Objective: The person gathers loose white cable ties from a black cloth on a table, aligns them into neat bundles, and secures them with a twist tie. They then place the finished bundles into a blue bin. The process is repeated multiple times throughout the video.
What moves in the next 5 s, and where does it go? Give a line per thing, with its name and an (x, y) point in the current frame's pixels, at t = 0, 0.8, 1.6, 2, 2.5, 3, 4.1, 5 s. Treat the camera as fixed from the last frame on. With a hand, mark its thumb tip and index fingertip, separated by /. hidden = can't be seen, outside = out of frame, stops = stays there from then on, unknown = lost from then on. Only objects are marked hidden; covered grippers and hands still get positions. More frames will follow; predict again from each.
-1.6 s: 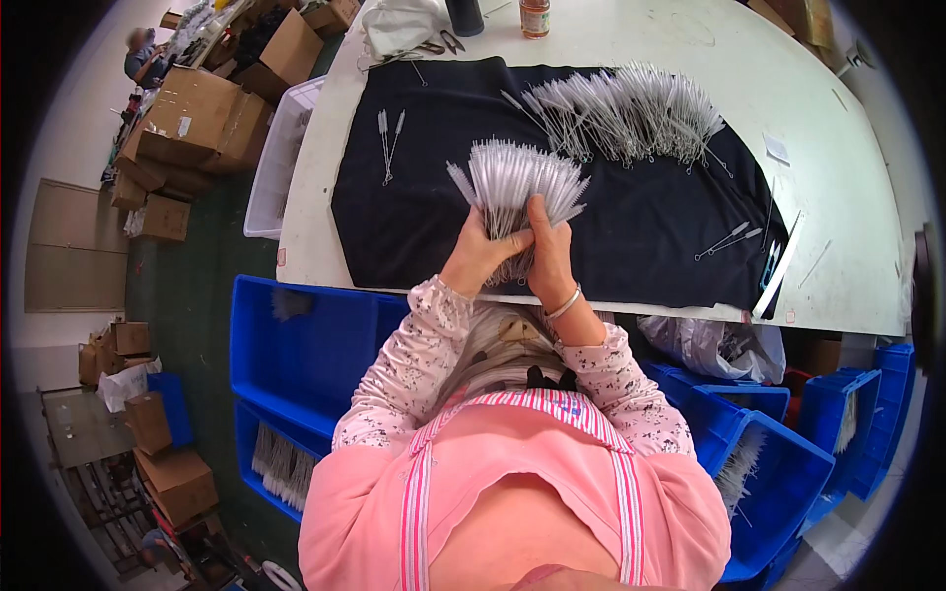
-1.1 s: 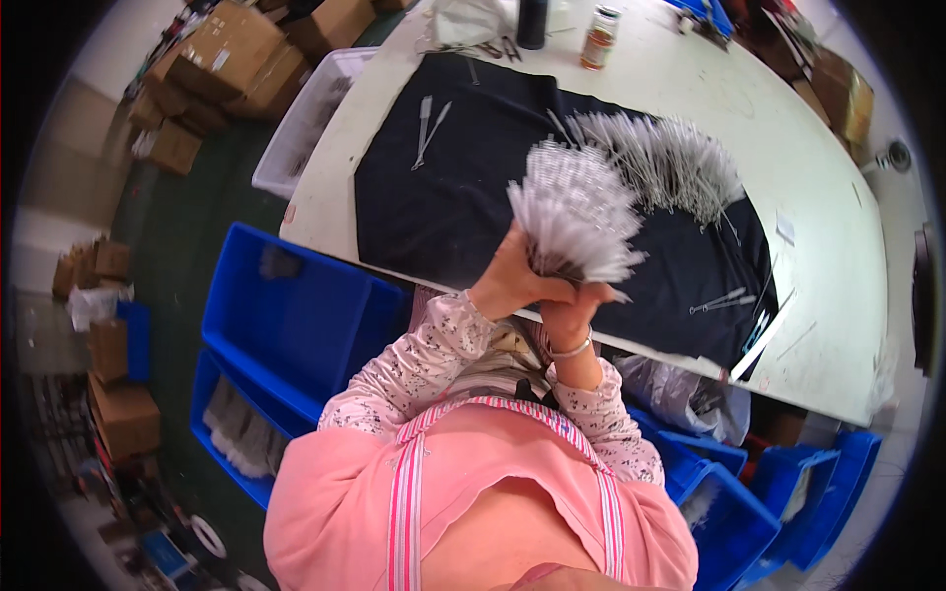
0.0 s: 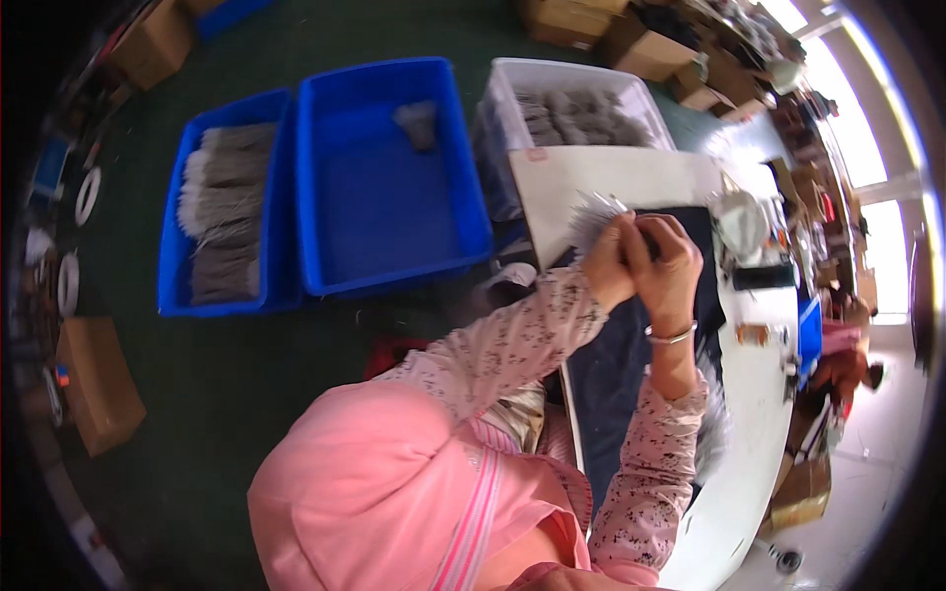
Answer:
thick bundle of white wire brushes: (606, 232) (581, 237) (374, 130) (381, 133) (394, 116) (392, 125) stops
pair of thin white wire brushes: hidden hidden hidden hidden hidden hidden (651, 226) (689, 329)
left hand: (626, 223)/(645, 223) (622, 219)/(637, 231) (403, 160)/(421, 153) (394, 153)/(372, 157) (404, 132)/(365, 137) (394, 143)/(366, 155) (641, 231)/(638, 223) (677, 352)/(675, 352)
right hand: (629, 225)/(638, 222) (620, 227)/(628, 209) (519, 173)/(530, 163) (508, 177)/(524, 173) (512, 186)/(523, 171) (500, 184)/(518, 178) (593, 400)/(596, 405) (674, 386)/(676, 387)

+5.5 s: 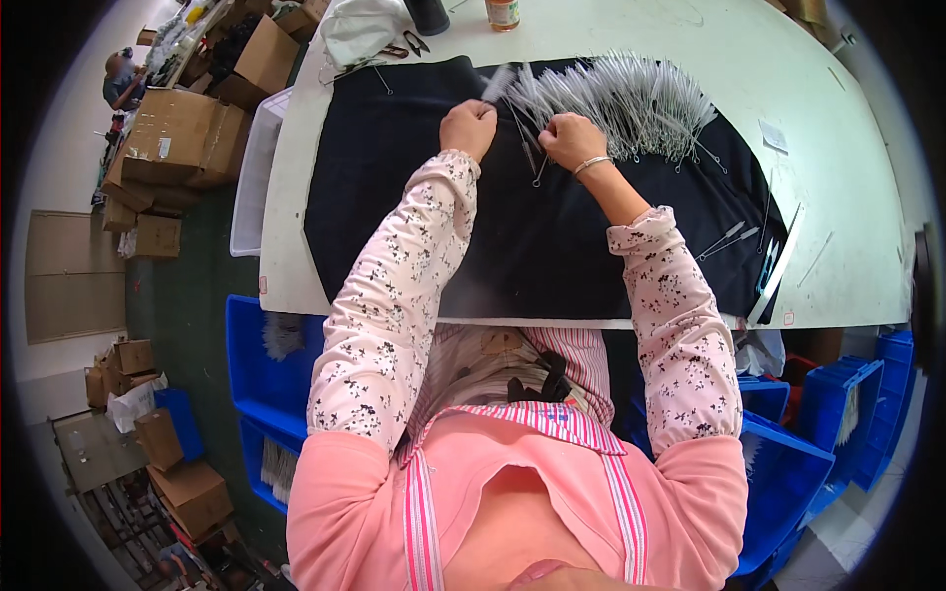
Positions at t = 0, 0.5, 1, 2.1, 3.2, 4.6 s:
pair of thin white wire brushes: (492, 93) (527, 127) (447, 49) hidden hidden hidden
bundle of white wire brushes: (550, 100) (550, 100) (559, 104) (550, 95) (553, 105) (464, 284)
left hand: (491, 111)/(486, 109) (512, 131)/(514, 120) (466, 63)/(463, 67) (559, 110)/(562, 118) (567, 112)/(567, 117) (455, 242)/(478, 295)
right hand: (548, 133)/(553, 133) (553, 133)/(562, 132) (558, 129)/(561, 129) (554, 119)/(578, 121) (563, 135)/(568, 140) (473, 275)/(461, 249)

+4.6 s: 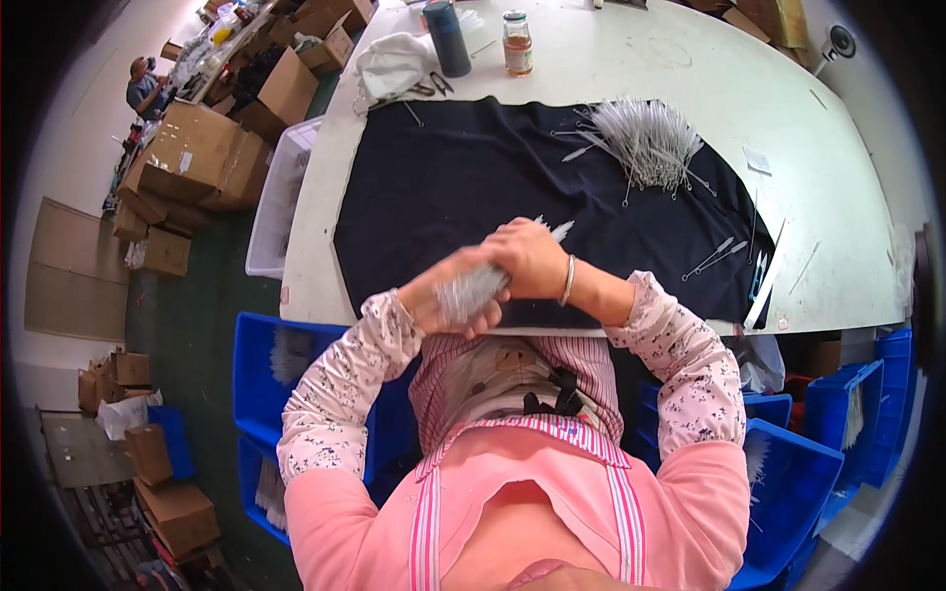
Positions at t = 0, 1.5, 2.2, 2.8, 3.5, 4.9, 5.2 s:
bundle of white wire brushes: (495, 278) (483, 252) (472, 273) (479, 269) (482, 263) (469, 223) (453, 218)
left hand: (484, 248)/(502, 297) (504, 205)/(497, 179) (499, 242)/(501, 226) (507, 235)/(512, 214) (498, 237)/(496, 217) (519, 251)/(505, 235) (497, 256)/(501, 256)
right hand: (495, 285)/(486, 259) (442, 219)/(449, 191) (451, 262)/(465, 234) (470, 269)/(463, 229) (444, 248)/(461, 231) (510, 232)/(490, 231) (510, 237)/(511, 236)

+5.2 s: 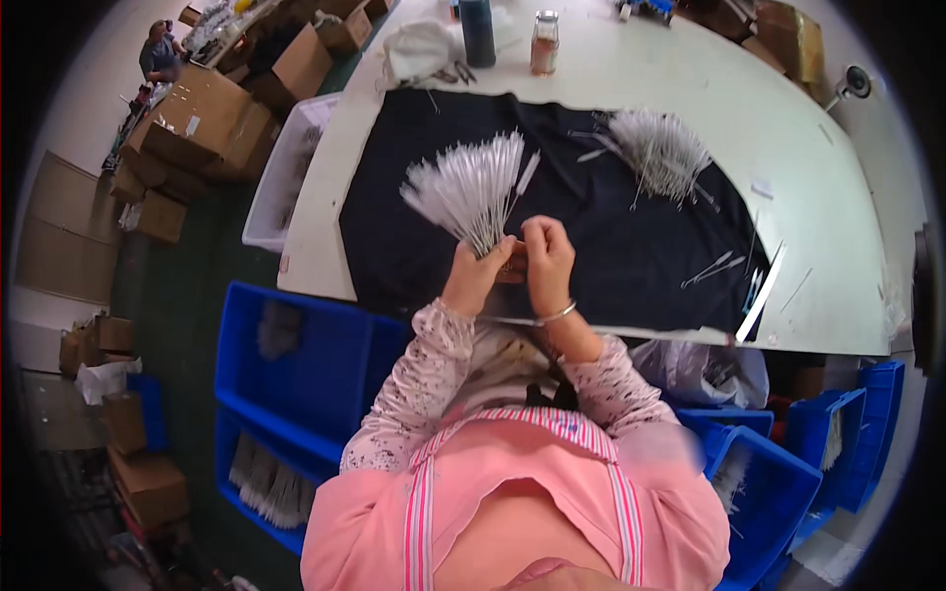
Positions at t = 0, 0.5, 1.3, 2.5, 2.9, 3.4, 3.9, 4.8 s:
bundle of white wire brushes: (473, 199) (480, 217) (492, 219) (508, 216) (511, 216) (511, 220) stops
left hand: (513, 242)/(516, 243) (505, 270)/(506, 245) (506, 257)/(505, 248) (506, 240)/(498, 235) (502, 242)/(502, 235) (502, 240)/(497, 233) (491, 241)/(504, 245) (501, 249)/(500, 258)

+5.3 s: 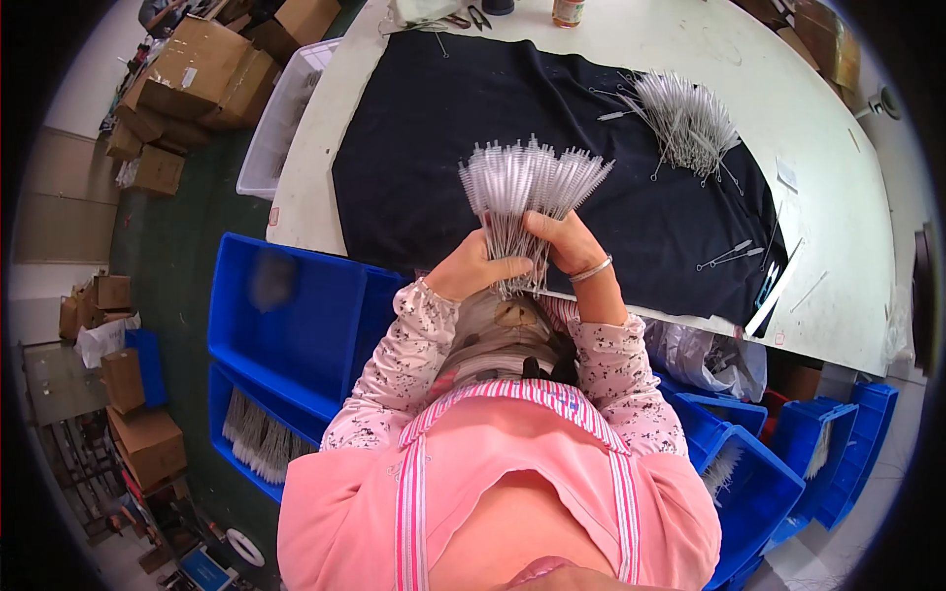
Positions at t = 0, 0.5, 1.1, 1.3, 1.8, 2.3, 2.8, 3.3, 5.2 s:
bundle of white wire brushes: (523, 201) (510, 207) (491, 222) (502, 193) (527, 230) (396, 73) (417, 79) stops
bundle of white wire brushes: hidden hidden hidden hidden hidden (695, 128) (695, 128) (697, 139) (643, 133)
left hand: (530, 263)/(539, 240) (525, 264)/(537, 246) (499, 169)/(529, 162) (503, 159)/(526, 150) (533, 253)/(550, 239) (410, 104)/(379, 90) (430, 103)/(370, 81) (427, 108)/(371, 81) (573, 194)/(602, 120)
right hand: (524, 211)/(509, 195) (512, 217)/(515, 200) (473, 184)/(507, 188) (485, 156)/(504, 166) (562, 238)/(557, 198) (605, 263)/(617, 249) (719, 159)/(730, 163) (716, 145)/(718, 154) (635, 138)/(623, 131)

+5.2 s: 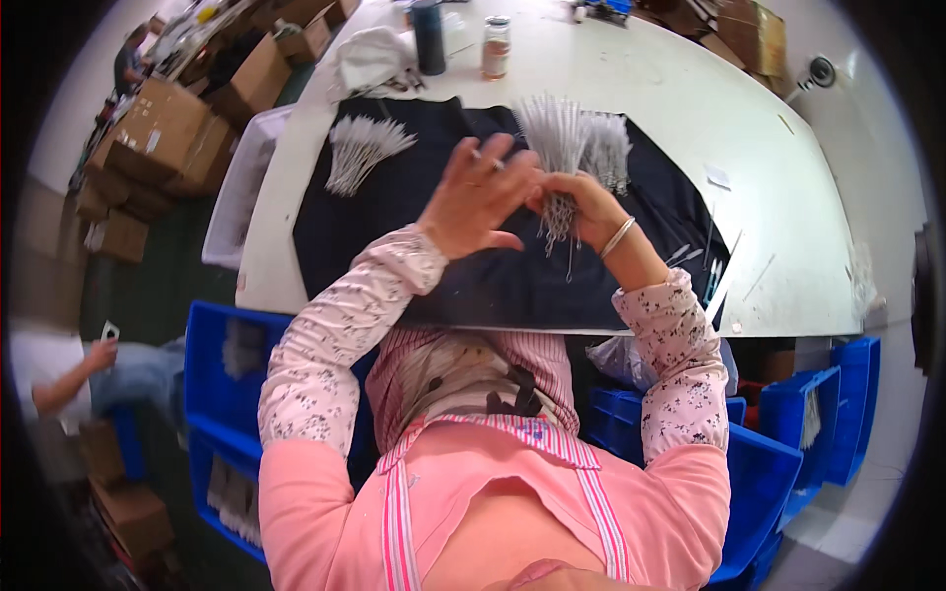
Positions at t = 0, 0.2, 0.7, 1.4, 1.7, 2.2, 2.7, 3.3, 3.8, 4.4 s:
bundle of white wire brushes: (556, 165) (477, 186) (449, 225) (457, 252) (451, 263) (442, 280) (414, 216) (478, 238) (449, 245) (428, 245)
left hand: (503, 233)/(517, 161) (516, 268)/(540, 235) (503, 223)/(488, 213) (469, 214)/(463, 186) (461, 228)/(455, 198) (451, 252)/(455, 230) (452, 233)/(434, 230) (496, 344)/(476, 273) (479, 305)/(474, 292) (457, 296)/(447, 276)
right hand: (551, 171)/(540, 167) (494, 223)/(476, 218) (485, 204)/(468, 250) (403, 215)/(403, 183) (409, 253)/(404, 224) (410, 261)/(404, 239) (494, 241)/(465, 273) (478, 224)/(459, 226) (448, 250)/(450, 232) (487, 201)/(488, 179)

